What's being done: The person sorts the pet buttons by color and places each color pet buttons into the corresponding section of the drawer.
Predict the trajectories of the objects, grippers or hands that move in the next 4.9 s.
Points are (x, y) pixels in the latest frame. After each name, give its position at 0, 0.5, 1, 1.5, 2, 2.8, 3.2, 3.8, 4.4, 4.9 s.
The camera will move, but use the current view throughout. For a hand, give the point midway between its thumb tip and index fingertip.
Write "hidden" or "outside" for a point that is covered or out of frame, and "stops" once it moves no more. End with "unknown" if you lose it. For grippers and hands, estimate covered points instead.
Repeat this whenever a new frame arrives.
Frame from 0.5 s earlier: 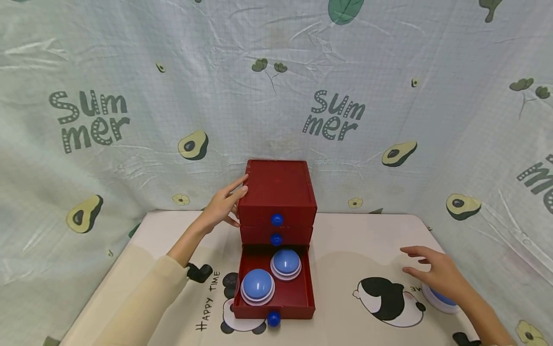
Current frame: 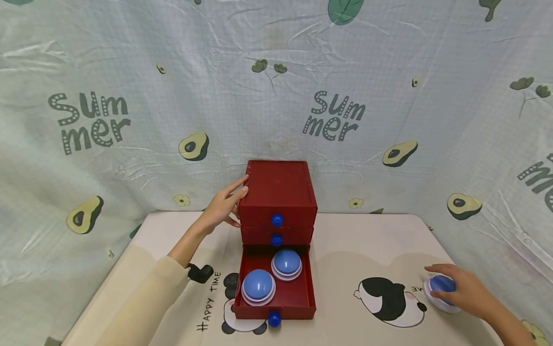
blue pet button with white base: (442, 291) (444, 292) (437, 289) (404, 270) (370, 259) (324, 254) (297, 271) (292, 286) stops
right hand: (424, 282) (433, 288) (428, 285) (393, 269) (360, 257) (313, 257) (288, 271) (280, 285) (282, 290) (285, 292)

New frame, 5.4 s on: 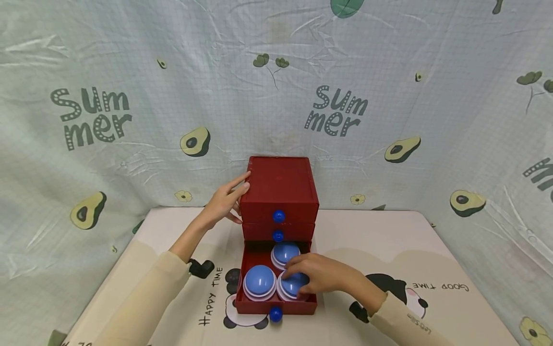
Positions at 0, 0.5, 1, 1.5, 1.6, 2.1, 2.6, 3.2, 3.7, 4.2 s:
red drawer with blue knob: (276, 283) (276, 283) (276, 283) (276, 282) (276, 282) (277, 282) (277, 272) (278, 262) (279, 255) (278, 250)
right hand: (285, 286) (276, 299) (269, 323) (263, 327) (262, 328) (264, 325) (267, 300) (267, 280) (269, 267) (269, 259)

